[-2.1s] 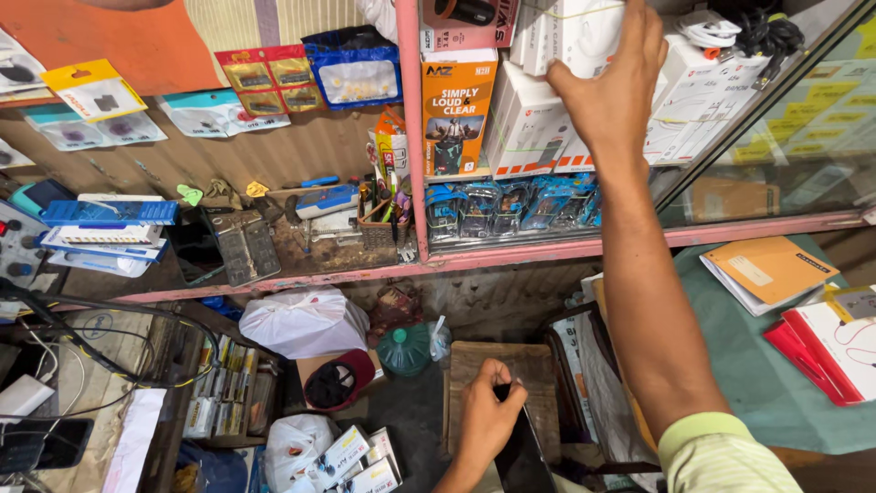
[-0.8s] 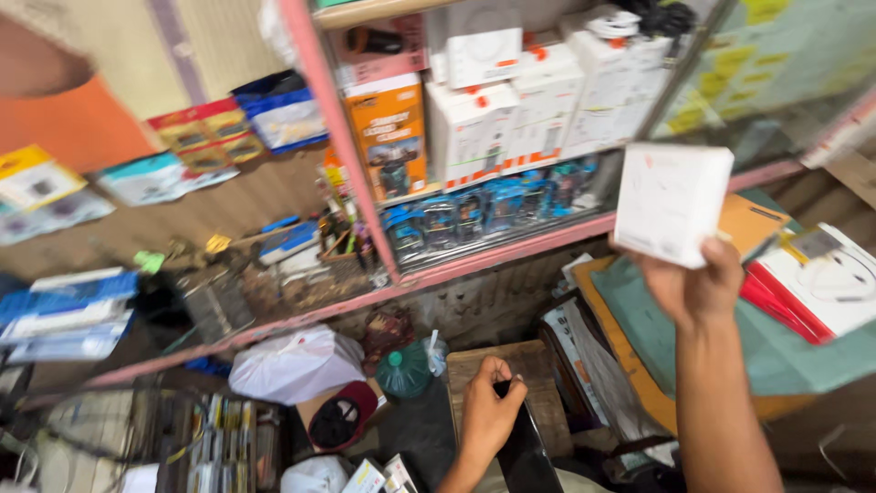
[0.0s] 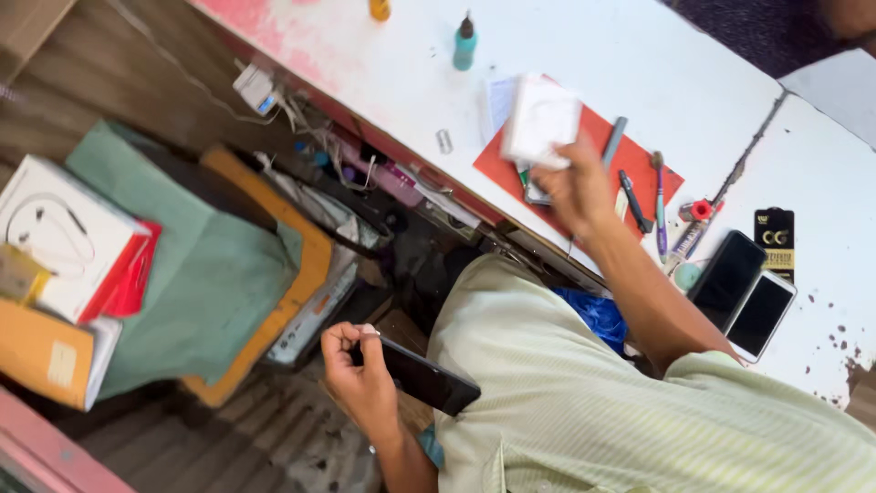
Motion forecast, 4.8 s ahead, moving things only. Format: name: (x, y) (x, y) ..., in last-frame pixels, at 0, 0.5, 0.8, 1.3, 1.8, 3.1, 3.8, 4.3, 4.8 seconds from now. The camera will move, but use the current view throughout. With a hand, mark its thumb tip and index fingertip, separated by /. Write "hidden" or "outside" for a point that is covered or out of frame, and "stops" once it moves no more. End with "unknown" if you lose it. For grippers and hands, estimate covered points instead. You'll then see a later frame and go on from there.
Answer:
small white cable box: (542, 122) (625, 50) stops
black smartphone: (418, 375) (420, 364) (444, 353) (490, 340) (538, 320) (541, 176) (600, 206) (599, 213) (593, 215)
razor blade: (443, 140) (443, 140) (443, 140) (443, 140) (443, 140) (592, 178) (611, 205) (607, 204) (601, 206)
left hand: (368, 328)/(359, 335) (370, 315)/(362, 323) (405, 291)/(396, 300) (457, 276)/(448, 282) (511, 260)/(499, 262) (546, 111)/(548, 136) (601, 144)/(603, 156) (599, 158)/(600, 171) (590, 163)/(597, 169)
right hand: (558, 141)/(550, 107) (634, 94)/(644, 73) (490, 240)/(472, 230) (546, 218)/(533, 209) (531, 205)/(525, 184) (601, 188)/(607, 175) (609, 223)/(621, 209) (605, 221)/(617, 211) (601, 223)/(610, 209)

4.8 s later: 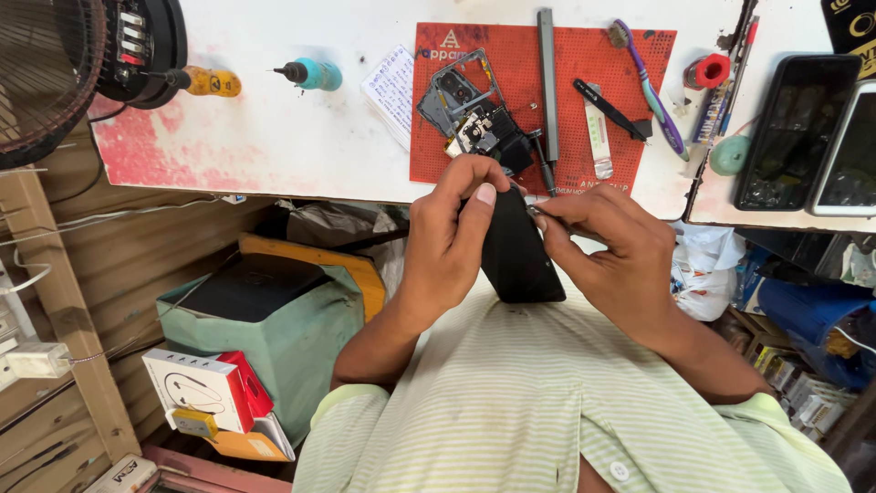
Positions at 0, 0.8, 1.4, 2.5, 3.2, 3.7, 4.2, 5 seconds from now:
black smartphone: (517, 246) (508, 248) (499, 239) (439, 250) (392, 252) (401, 244) (407, 232) (404, 231)
teal squeeze bottle with black nozzle: (316, 74) (316, 74) (316, 74) (316, 74) (396, 68) (571, 216) (534, 267) (509, 263)
razor blade: (532, 210) (534, 224) (536, 236) hidden hidden hidden hidden hidden
left hand: (485, 188)/(501, 181) (512, 185)/(486, 182) (493, 166)/(469, 170) (391, 196)/(379, 210) (342, 207)/(332, 215) (357, 189)/(346, 192) (368, 187)/(348, 182) (364, 186)/(354, 175)
right hand: (547, 219)/(548, 202) (546, 231)/(542, 215) (548, 243)/(540, 229) (511, 189)/(502, 186) (402, 88)/(402, 51) (574, 229)/(595, 194) (552, 275)/(565, 240) (542, 268)/(550, 234)

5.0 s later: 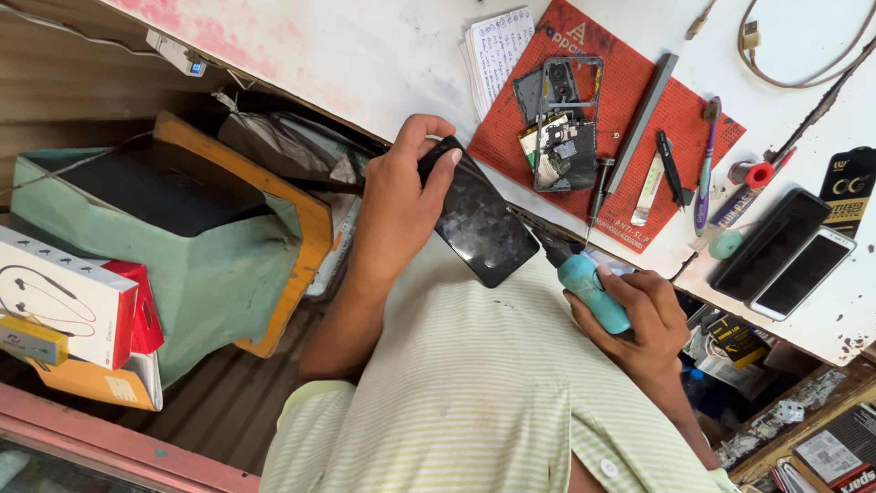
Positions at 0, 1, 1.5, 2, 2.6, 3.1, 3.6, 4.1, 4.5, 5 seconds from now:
black smartphone: (478, 214) (475, 216) (473, 223) (452, 215) (492, 224) (522, 245) (522, 250) (520, 252) (509, 249) (520, 252)
teal squeeze bottle with black nozzle: (590, 288) (608, 316) (568, 104) (425, 1) (423, 17) stops
razor blade: hidden hidden hidden hidden (529, 218) (556, 251) (557, 262) (561, 277) (578, 279) (582, 275)
left hand: (455, 149)/(447, 131) (452, 152)/(444, 132) (446, 162)/(436, 145) (422, 153)/(412, 132) (492, 155)/(482, 130) (531, 180)/(523, 155) (521, 189)/(515, 170) (518, 187)/(510, 176) (478, 183)/(480, 173) (490, 190)/(496, 176)
right hand: (571, 293)/(607, 268) (588, 321)/(624, 299) (553, 132)/(591, 91) (419, 27)/outside (531, 237)/(543, 211) (560, 259)/(565, 247) (559, 269)/(563, 256) (566, 287)/(567, 272) (578, 288)/(579, 279) (581, 283)/(590, 268)

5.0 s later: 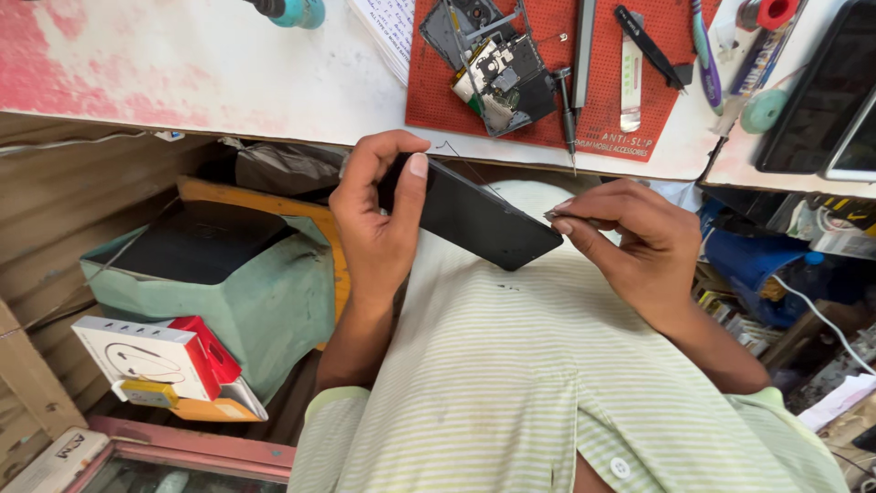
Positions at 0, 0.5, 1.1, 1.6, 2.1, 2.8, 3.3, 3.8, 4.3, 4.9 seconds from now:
black smartphone: (472, 214) (499, 211) (519, 210) (517, 214) (497, 216) (471, 202) (486, 204) (564, 189) (561, 185) (530, 196)
razor blade: (552, 215) (538, 201) (545, 196) (539, 198) (639, 117) (654, 92) stops
black and gold OG card: outside outside outside outside outside outside outside outside (725, 157) (715, 78)
left hand: (418, 161)/(418, 144) (450, 158)/(441, 138) (470, 171)/(480, 149) (470, 173)/(483, 146) (467, 151)/(449, 139) (456, 128)/(430, 117) (471, 128)/(450, 122) (546, 121)/(533, 102) (540, 126)/(536, 102) (513, 157)/(512, 116)
right hand: (562, 222)/(563, 203) (547, 208)/(555, 191) (558, 200)/(569, 186) (553, 207)/(555, 186) (660, 117)/(657, 114) (692, 107)/(706, 89) unknown

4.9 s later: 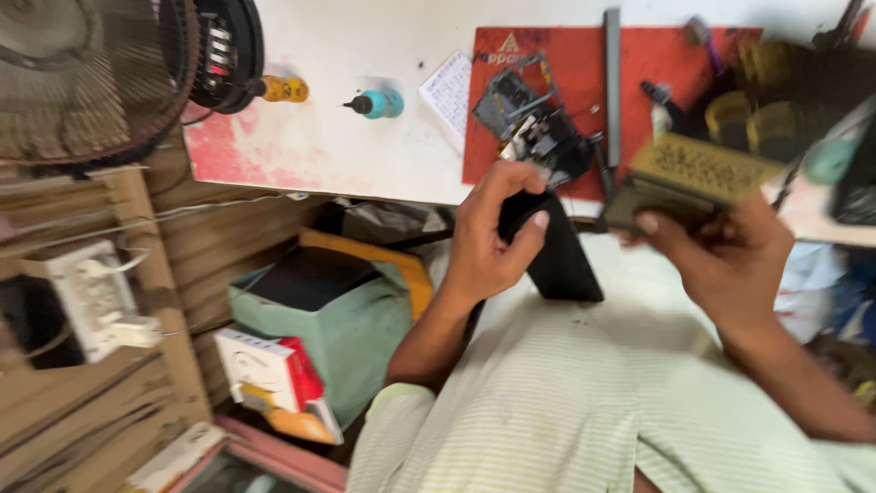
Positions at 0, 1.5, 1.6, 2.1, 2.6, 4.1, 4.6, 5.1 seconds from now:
black smartphone: (553, 249) (572, 282) (535, 211) (566, 254) stops
black and gold OG card: (725, 144) (594, 242) (575, 271) (671, 161) (662, 145) (654, 191) (686, 159) (641, 199)
left hand: (538, 216)/(533, 183) (558, 223)/(552, 184) (565, 222)/(552, 183) (547, 226)/(550, 187) (541, 228)/(537, 198) (548, 229)/(550, 187) stops
right hand: (653, 230)/(665, 208) (596, 225)/(595, 185) (605, 222)/(594, 185) (595, 190)/(589, 174) (588, 198)/(584, 177) (596, 206)/(600, 186) (594, 209)/(604, 189) (596, 211)/(593, 185)

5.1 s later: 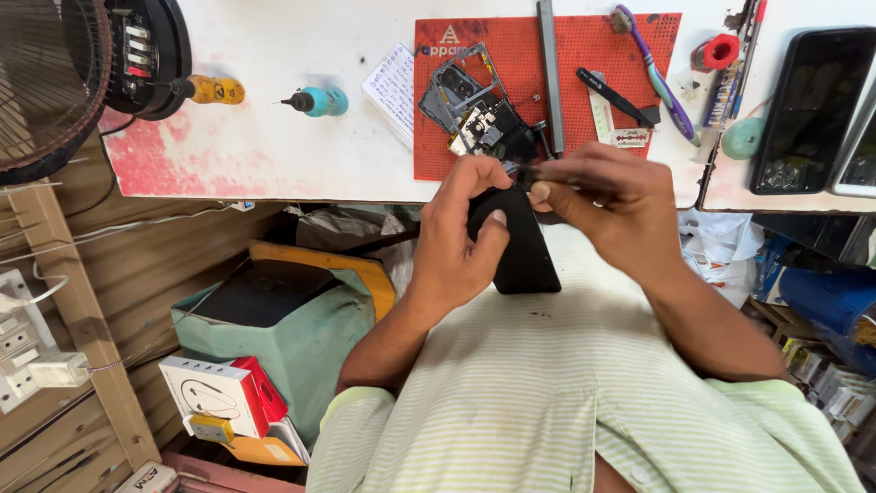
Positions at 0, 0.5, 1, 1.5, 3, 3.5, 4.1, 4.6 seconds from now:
black smartphone: (517, 242) (514, 250) (518, 263) (518, 266) (554, 249) (578, 215) (591, 194) (594, 216)
black and gold OG card: (582, 175) (593, 214) (614, 170) (642, 225) (774, 250) (614, 312) (603, 294) (650, 307)
left hand: (496, 215)/(498, 175) (490, 222)/(493, 191) (505, 225)/(480, 212) (513, 222)/(480, 219) (590, 232)/(551, 184) (613, 230)/(575, 163) (629, 219)/(592, 151) (623, 234)/(599, 164)
right hand: (542, 192)/(537, 167) (536, 211)/(522, 183) (539, 228)/(542, 204) (557, 244)/(564, 223) (625, 250)/(639, 218) (637, 252)/(620, 202) (638, 231)/(622, 185) (649, 254)/(629, 203)

